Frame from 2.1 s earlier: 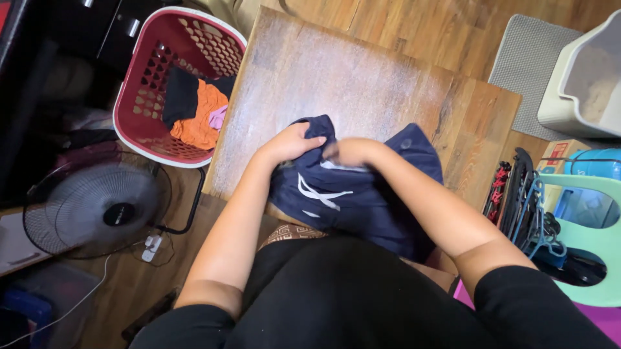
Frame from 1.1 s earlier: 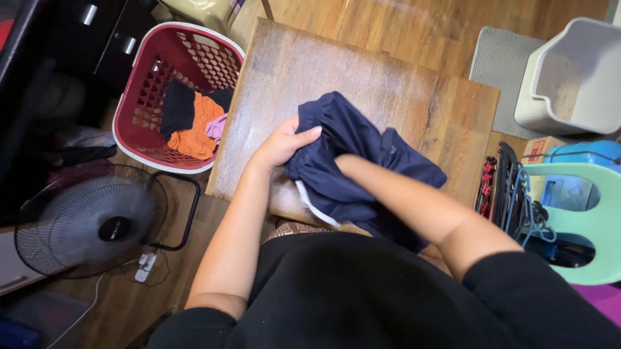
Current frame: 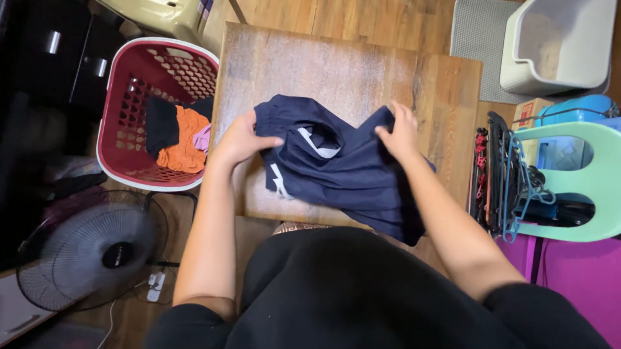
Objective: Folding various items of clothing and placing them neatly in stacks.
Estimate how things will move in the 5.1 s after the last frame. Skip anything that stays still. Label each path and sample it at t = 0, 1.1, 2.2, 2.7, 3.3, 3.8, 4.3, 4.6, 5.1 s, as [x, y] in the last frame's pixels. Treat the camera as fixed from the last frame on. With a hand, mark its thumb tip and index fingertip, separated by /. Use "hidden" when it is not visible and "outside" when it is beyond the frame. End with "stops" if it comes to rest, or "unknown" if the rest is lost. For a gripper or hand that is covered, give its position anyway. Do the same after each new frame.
navy blue shorts: [344, 167] [359, 104] [356, 117] [349, 101] [351, 114] [376, 108] [349, 141] [363, 87] [372, 122]
left hand: [278, 143]/[277, 118] [261, 140]/[261, 124] [254, 156]/[257, 137] [269, 103]/[239, 104] [291, 118]/[281, 95] [295, 145]/[278, 140] [274, 126]/[270, 119] [270, 82]/[267, 56] [270, 141]/[281, 133]
right hand: [379, 130]/[388, 109] [349, 222]/[362, 192] [469, 118]/[463, 121] [397, 98]/[418, 72] [363, 118]/[369, 92] [347, 109]/[334, 74] [421, 123]/[418, 101] [451, 86]/[454, 78] [457, 170]/[448, 161]

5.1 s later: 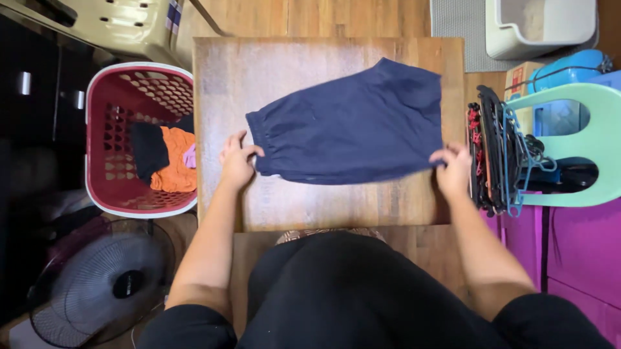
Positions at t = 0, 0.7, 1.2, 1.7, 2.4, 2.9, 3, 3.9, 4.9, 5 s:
navy blue shorts: [351, 128] [342, 147] [311, 123] [313, 135] [330, 145] [376, 95] [371, 97] [325, 175] [429, 347] outside
left hand: [249, 160]/[259, 151] [291, 180]/[278, 142] [274, 148]/[282, 139] [278, 152]/[272, 132] [313, 146]/[311, 135] [288, 132]/[331, 143] [309, 134]/[340, 135] [297, 154]/[294, 154] [448, 309]/[435, 317] [461, 345]/outside
right hand: [445, 167]/[435, 159] [404, 167]/[414, 154] [291, 151]/[293, 104] [333, 158]/[338, 129] [358, 147]/[347, 149] [395, 117]/[374, 102] [384, 130]/[368, 117] [355, 187]/[364, 180] outside outside

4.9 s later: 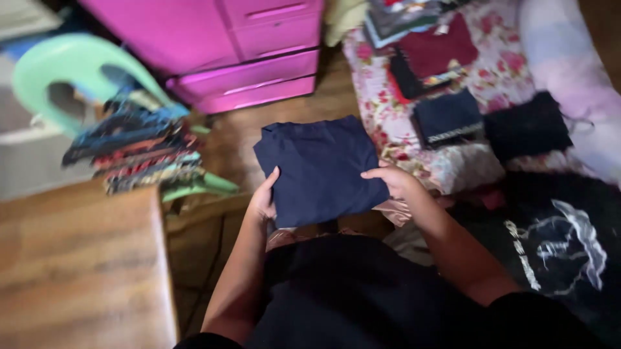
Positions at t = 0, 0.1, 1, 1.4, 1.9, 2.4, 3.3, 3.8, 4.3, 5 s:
navy blue shorts: [320, 171] [346, 160] [528, 44] [553, 49] [551, 53] [551, 53] hidden hidden hidden hidden
left hand: [277, 168]/[294, 170] [304, 151]/[319, 155] [516, 15]/[511, 20] [552, 6]/[531, 9] [522, 26]/[524, 6] outside [239, 190]/[201, 213] [263, 294]/[244, 341] outside outside
right hand: [363, 178]/[355, 161] [389, 168]/[379, 155] [534, 78]/[539, 74] [548, 88]/[557, 87] [534, 84]/[567, 90] outside [228, 140]/[194, 124] [235, 257]/[198, 265] outside outside

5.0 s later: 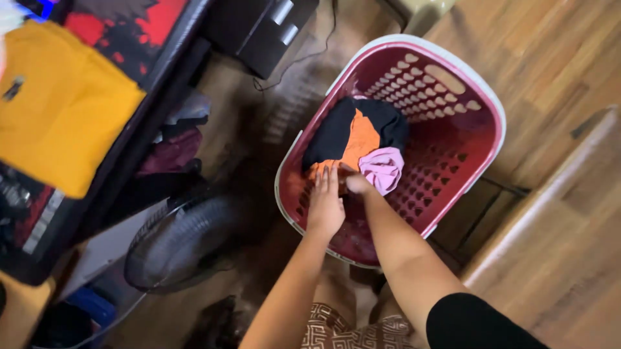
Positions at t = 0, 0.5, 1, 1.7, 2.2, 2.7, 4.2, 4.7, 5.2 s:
orange boxer briefs: [351, 147] [354, 167] [511, 271] [545, 306] [558, 317] outside outside outside outside
left hand: [339, 199]/[334, 163] [339, 193]/[326, 157] [491, 268]/[505, 248] outside/[513, 319] outside [537, 261]/[576, 265] outside outside outside
right hand: [337, 179]/[333, 162] [362, 179]/[353, 171] [506, 300]/[534, 269] outside/[525, 345] outside outside outside outside outside

